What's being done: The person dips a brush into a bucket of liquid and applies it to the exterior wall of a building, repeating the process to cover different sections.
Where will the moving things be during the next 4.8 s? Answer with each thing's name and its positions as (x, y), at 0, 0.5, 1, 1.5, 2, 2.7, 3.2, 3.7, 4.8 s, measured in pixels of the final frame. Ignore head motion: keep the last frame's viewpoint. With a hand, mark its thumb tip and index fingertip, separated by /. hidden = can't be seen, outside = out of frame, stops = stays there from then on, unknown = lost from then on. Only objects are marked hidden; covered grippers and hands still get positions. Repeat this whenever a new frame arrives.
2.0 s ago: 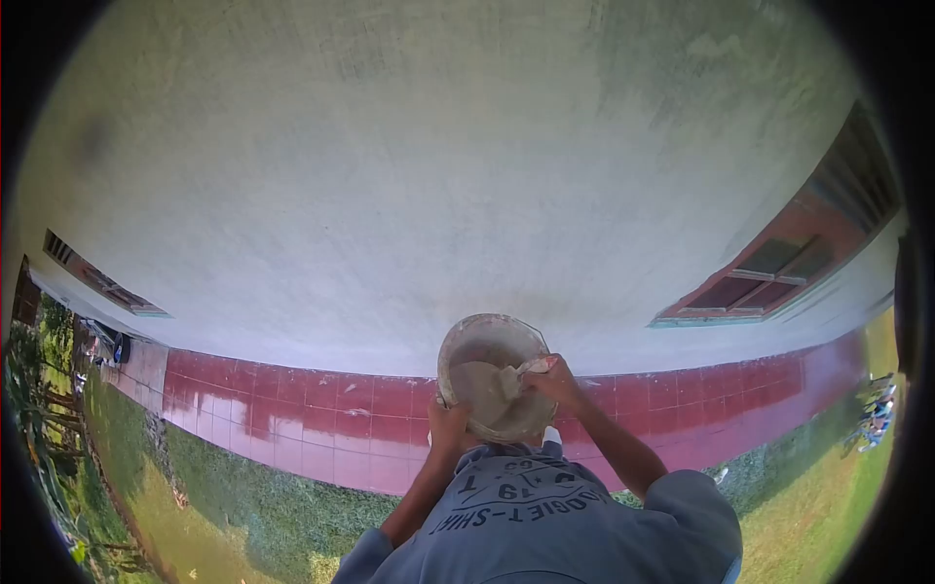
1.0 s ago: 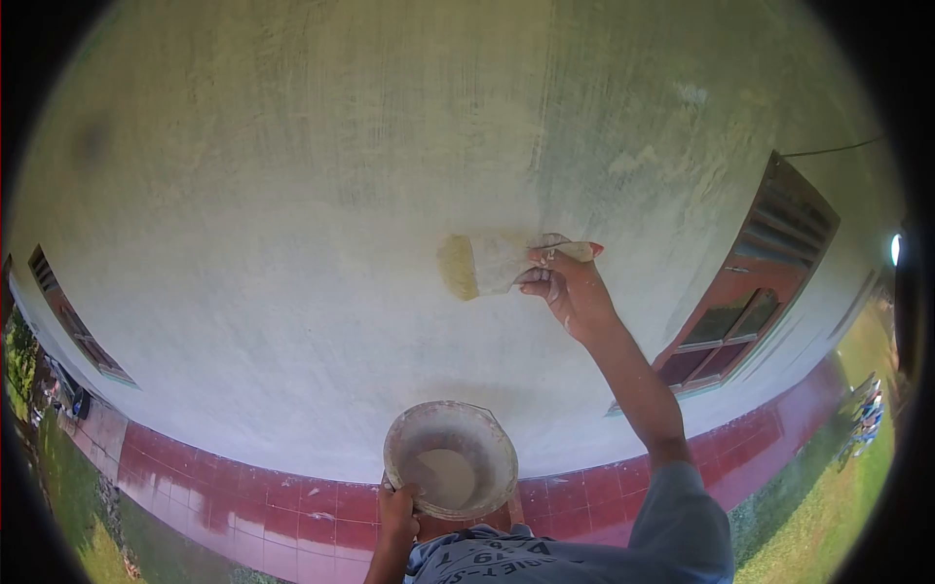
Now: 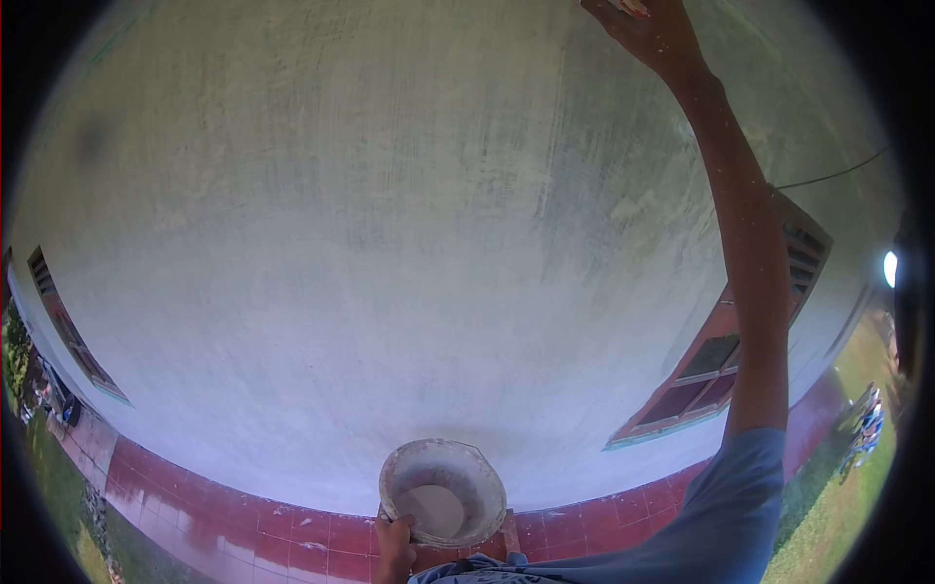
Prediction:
wide paintbrush with red-tipped handle: (628, 6) (535, 159) (527, 278) (600, 22) (531, 54) (556, 16) hidden hidden hidden
left hand: (415, 520)/(405, 498) (411, 519)/(402, 499) (407, 521)/(399, 501) (405, 521)/(396, 500) (403, 520)/(396, 499) (406, 518)/(410, 526) unknown
right hand: outside (544, 166)/(538, 149) (547, 304)/(536, 297) (581, 18)/(574, 3) (527, 59)/(526, 43) (565, 14)/(563, 2) unknown

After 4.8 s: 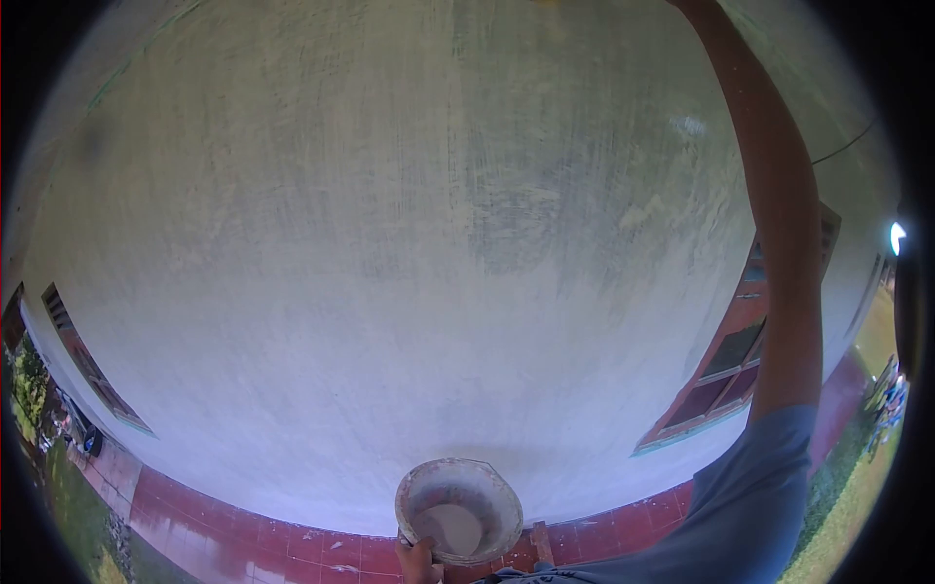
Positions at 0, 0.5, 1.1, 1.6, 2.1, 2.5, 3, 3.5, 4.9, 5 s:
paint-stained bucket: hidden (457, 511) (447, 516) (447, 515) (446, 514) (445, 513) (443, 513) (442, 511) (432, 508) (433, 511)
wide paintbrush with red-tipped handle: hidden (542, 290) (463, 147) (453, 196) (445, 242) (440, 314) (419, 214) (417, 174) (382, 108) (377, 181)

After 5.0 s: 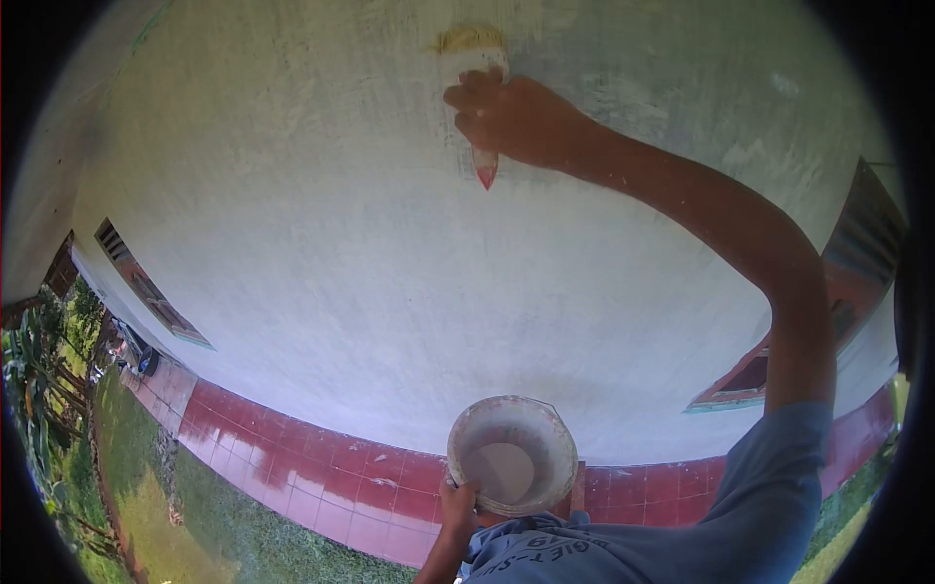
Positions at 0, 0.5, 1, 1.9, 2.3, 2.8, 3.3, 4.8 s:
wide paintbrush with red-tipped handle: (476, 88) (461, 6) (454, 62) (447, 119) (438, 148) (549, 385) (522, 445) (535, 428)
right hand: (493, 121)/(491, 120) outside (465, 69)/(466, 63) (417, 100)/(431, 85) (459, 172)/(450, 167) (547, 377)/(544, 378) (517, 442)/(523, 441) (545, 444)/(542, 430)

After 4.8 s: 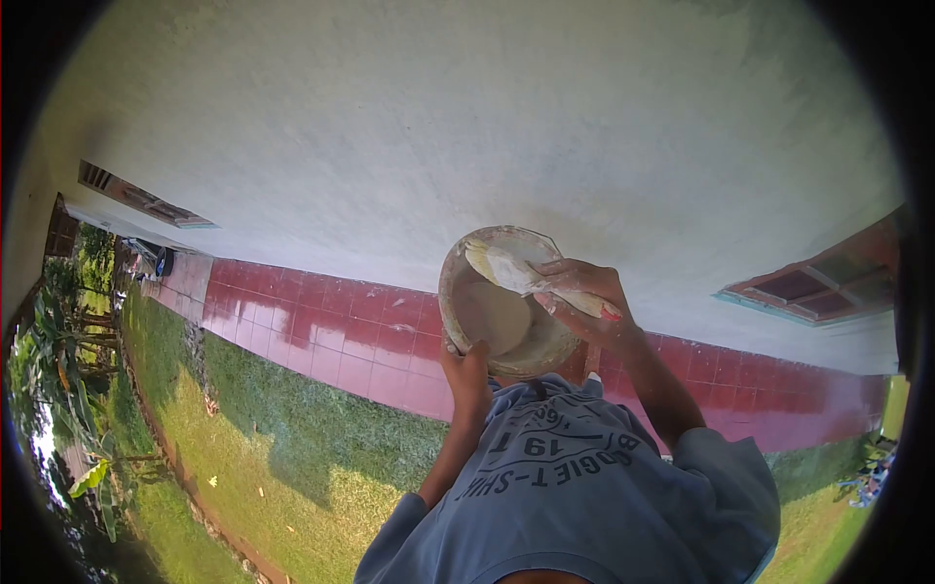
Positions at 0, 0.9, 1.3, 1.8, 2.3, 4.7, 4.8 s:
wide paintbrush with red-tipped handle: (532, 280) (521, 297) (558, 114) hidden hidden hidden hidden
left hand: (485, 343)/(470, 316) (480, 343)/(467, 316) (483, 343)/(469, 318) (471, 339)/(452, 314) (471, 336)/(450, 316) (475, 342)/(465, 332) (473, 341)/(462, 332)
right hand: (545, 303)/(541, 284) (530, 309)/(527, 298) (590, 115)/(578, 108) unknown

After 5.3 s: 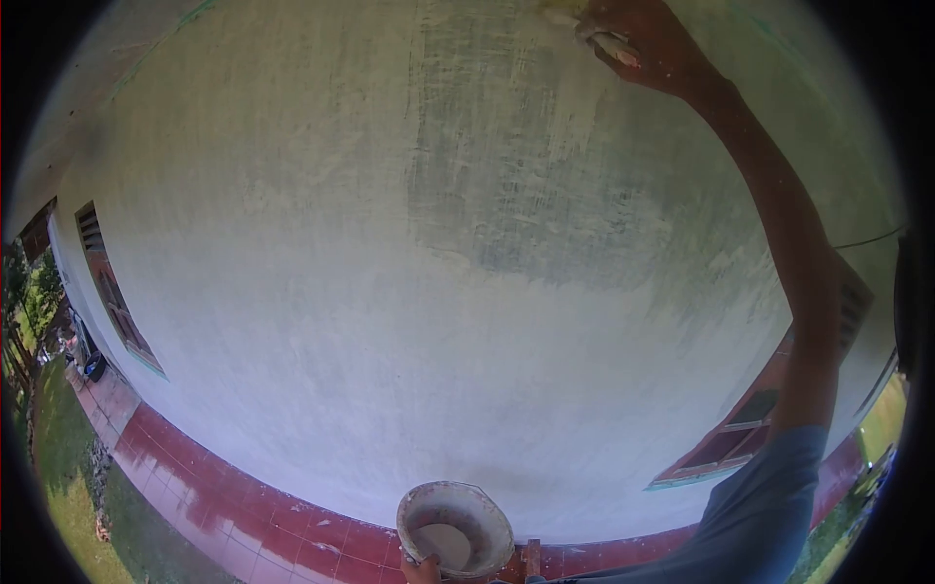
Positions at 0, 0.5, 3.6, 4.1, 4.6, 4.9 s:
wide paintbrush with red-tipped handle: (592, 32) hidden (554, 60) (520, 268) (463, 281) (427, 290)
right hand: (598, 40)/(580, 25) outside (556, 72)/(549, 55) (540, 290)/(523, 280) (528, 5)/outside (439, 300)/(439, 291)

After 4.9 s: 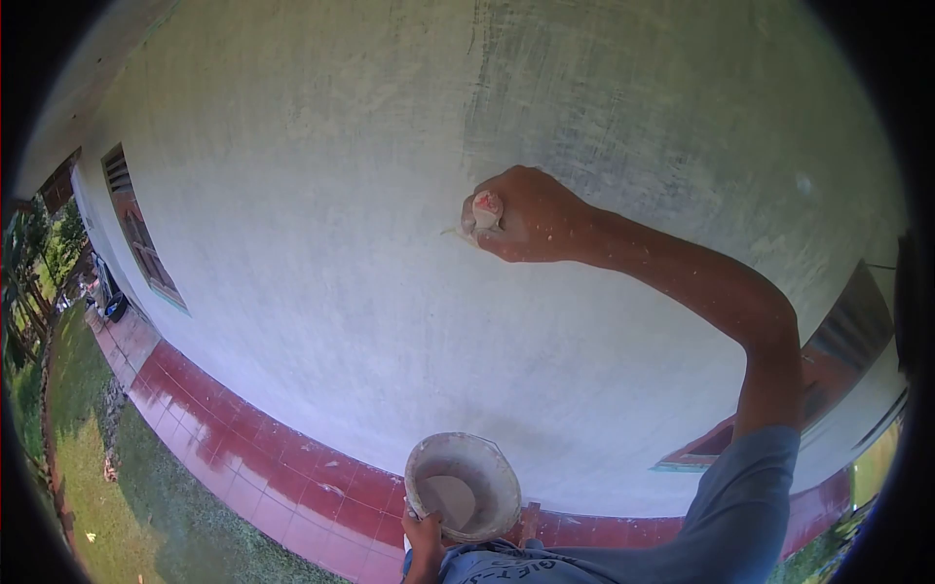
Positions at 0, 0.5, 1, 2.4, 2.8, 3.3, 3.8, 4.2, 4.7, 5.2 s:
paint-stained bucket: (462, 488) (463, 486) (465, 487) (471, 491) (476, 497) (483, 492) (486, 497) (494, 498) (494, 493) (482, 498)
wide paintbrush with red-tipped handle: (479, 219) (507, 173) (512, 32) hidden (469, 371) (520, 474) (498, 473) (524, 453) (523, 460) (497, 484)
left hand: (439, 514)/(426, 494) (444, 514)/(429, 495) (446, 515)/(431, 497) (452, 520)/(438, 502) (457, 529)/(442, 510) (472, 529)/(452, 510) (474, 532)/(456, 513) (474, 533)/(460, 514) (473, 528)/(457, 512) (464, 530)/(448, 513)
right hand: (491, 231)/(491, 222) (513, 195)/(509, 191) (510, 21)/(517, 13) (463, 42)/(476, 36) (476, 384)/(469, 375) (519, 476)/(516, 469) (492, 476)/(495, 467) (526, 457)/(525, 450) (527, 475)/(528, 466) (507, 486)/(506, 478)

